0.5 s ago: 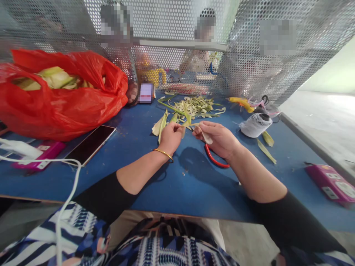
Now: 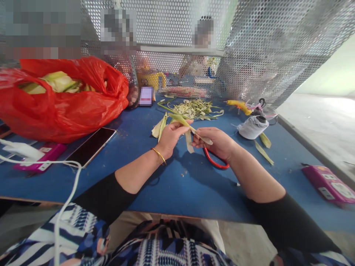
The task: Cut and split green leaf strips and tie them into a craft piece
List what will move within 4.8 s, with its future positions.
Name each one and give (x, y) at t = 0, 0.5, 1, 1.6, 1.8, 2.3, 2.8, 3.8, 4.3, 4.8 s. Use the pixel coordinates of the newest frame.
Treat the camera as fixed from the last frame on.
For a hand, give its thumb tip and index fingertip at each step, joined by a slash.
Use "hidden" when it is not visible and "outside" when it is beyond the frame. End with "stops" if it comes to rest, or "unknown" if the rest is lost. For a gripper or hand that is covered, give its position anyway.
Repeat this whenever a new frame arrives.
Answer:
pale green husk strip: (187, 126) (186, 128) (199, 120) (187, 128) (184, 128) (195, 114) (183, 130) (191, 113) (190, 122) (187, 121)
left hand: (190, 129)/(193, 126) (192, 131)/(189, 134) (182, 129)/(179, 133) (192, 131)/(193, 132) (187, 127)/(187, 130) (182, 125)/(181, 128) (175, 121)/(172, 126) (143, 114)/(147, 113) (177, 114)/(177, 123) (186, 123)/(186, 128)
right hand: (191, 133)/(196, 139) (191, 130)/(196, 137) (216, 113)/(223, 128) (185, 131)/(193, 140) (185, 133)/(192, 141) (193, 129)/(198, 134) (187, 139)/(193, 143) (193, 129)/(196, 135) (190, 131)/(195, 136) (187, 131)/(194, 138)

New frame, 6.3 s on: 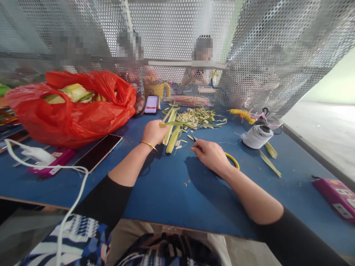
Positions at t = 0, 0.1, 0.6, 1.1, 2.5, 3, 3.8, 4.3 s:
pale green husk strip: (173, 123) (174, 124) (182, 129) (180, 131) (172, 126) (180, 131) (176, 126) (142, 113)
wide green corn husk: (170, 126) (178, 129) (193, 136) (192, 144) (185, 138) (193, 128) (195, 131) (245, 109)
left hand: (168, 128)/(166, 133) (175, 129)/(175, 134) (191, 139)/(187, 143) (192, 141)/(186, 143) (186, 134)/(179, 137) (193, 141)/(186, 142) (186, 133)/(183, 139) (154, 115)/(156, 120)
right hand: (193, 149)/(194, 152) (190, 144)/(193, 148) (193, 142)/(195, 146) (198, 141)/(199, 149) (187, 151)/(191, 153) (197, 140)/(198, 144) (203, 142)/(204, 145) (244, 126)/(242, 128)

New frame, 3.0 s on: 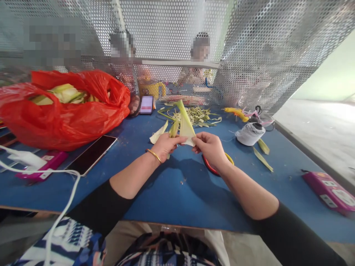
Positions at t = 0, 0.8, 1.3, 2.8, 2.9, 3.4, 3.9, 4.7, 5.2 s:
pale green husk strip: (174, 129) (170, 125) (136, 112) (163, 128) (161, 127) (154, 140) stops
wide green corn husk: (186, 126) (188, 128) (234, 106) (185, 138) (185, 137) (194, 148) (196, 147) (189, 173) (188, 171)
left hand: (188, 140)/(181, 141) (181, 132)/(178, 137) (149, 115)/(151, 120) (178, 127)/(169, 132) (177, 126)/(169, 132) (188, 148)/(189, 147) (192, 159)/(196, 158) (193, 142)/(189, 147) (187, 141)/(186, 146)
right hand: (191, 138)/(193, 142) (198, 140)/(199, 143) (237, 123)/(235, 125) (193, 144)/(197, 146) (195, 140)/(199, 141) (199, 138)/(201, 140) (204, 128)/(204, 134) (187, 142)/(189, 145) (185, 142)/(189, 145)

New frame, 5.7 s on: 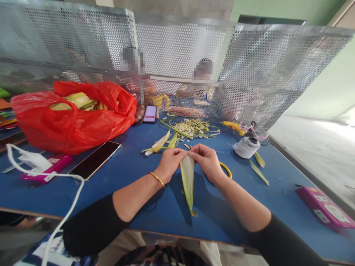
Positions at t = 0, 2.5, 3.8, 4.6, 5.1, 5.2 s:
wide green corn husk: (187, 180) (171, 160) (189, 180) (192, 179) (188, 179) (188, 179)
left hand: (188, 152)/(188, 157) (176, 139)/(175, 149) (195, 153)/(189, 156) (189, 152)/(189, 158) (189, 150)/(188, 156) (189, 149)/(187, 156)
right hand: (187, 152)/(191, 155) (213, 176)/(214, 184) (187, 153)/(191, 158) stops

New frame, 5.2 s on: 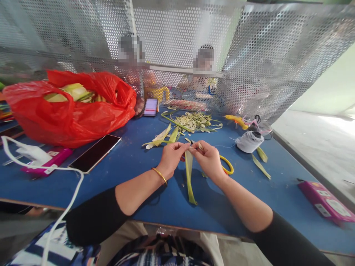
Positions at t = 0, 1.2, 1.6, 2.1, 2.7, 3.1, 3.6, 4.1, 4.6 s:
wide green corn husk: (189, 174) (192, 173) (191, 169) (184, 173) (176, 148) (200, 174) (198, 170) (204, 163) (200, 151)
left hand: (190, 143)/(189, 150) (190, 144)/(190, 151) (184, 140)/(186, 146) (177, 137)/(179, 142) (171, 133)/(173, 137) (190, 148)/(192, 153) (208, 158)/(203, 153) (205, 163)/(201, 174) (194, 158)/(193, 165)
right hand: (190, 147)/(193, 153) (190, 146)/(194, 153) (190, 151)/(191, 155) (195, 196)/(186, 199) (262, 163)/(259, 181) (190, 143)/(192, 146) (201, 138)/(201, 147) (205, 133)/(204, 141) (256, 118)/(239, 130)

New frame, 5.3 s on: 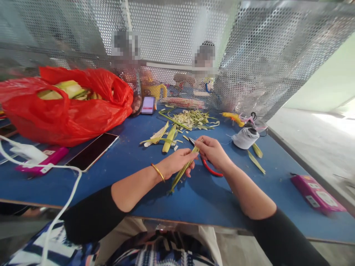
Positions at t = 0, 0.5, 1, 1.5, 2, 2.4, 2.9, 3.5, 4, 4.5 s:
pale green husk strip: (163, 140) (163, 140) (163, 140) (163, 140) (163, 140) (163, 140) (163, 140) (169, 140) (179, 150) (183, 141)
wide green corn husk: (184, 168) (180, 164) (179, 164) (181, 160) (183, 160) (183, 160) (183, 160) (163, 135) (168, 138) (165, 139)
left hand: (203, 152)/(197, 161) (190, 148)/(193, 154) (191, 148)/(193, 155) (190, 147)/(193, 152) (191, 148)/(196, 155) (191, 150)/(196, 156) (192, 148)/(196, 156) (167, 139)/(167, 141) (184, 139)/(178, 141) (177, 133)/(171, 137)
right hand: (191, 140)/(198, 147) (196, 137)/(190, 135) (194, 139)/(189, 136) (193, 141)/(194, 140) (191, 142)/(194, 146) (189, 143)/(193, 147) (191, 142)/(195, 145) (199, 133)/(201, 140) (189, 144)/(190, 145) (183, 147)/(189, 153)

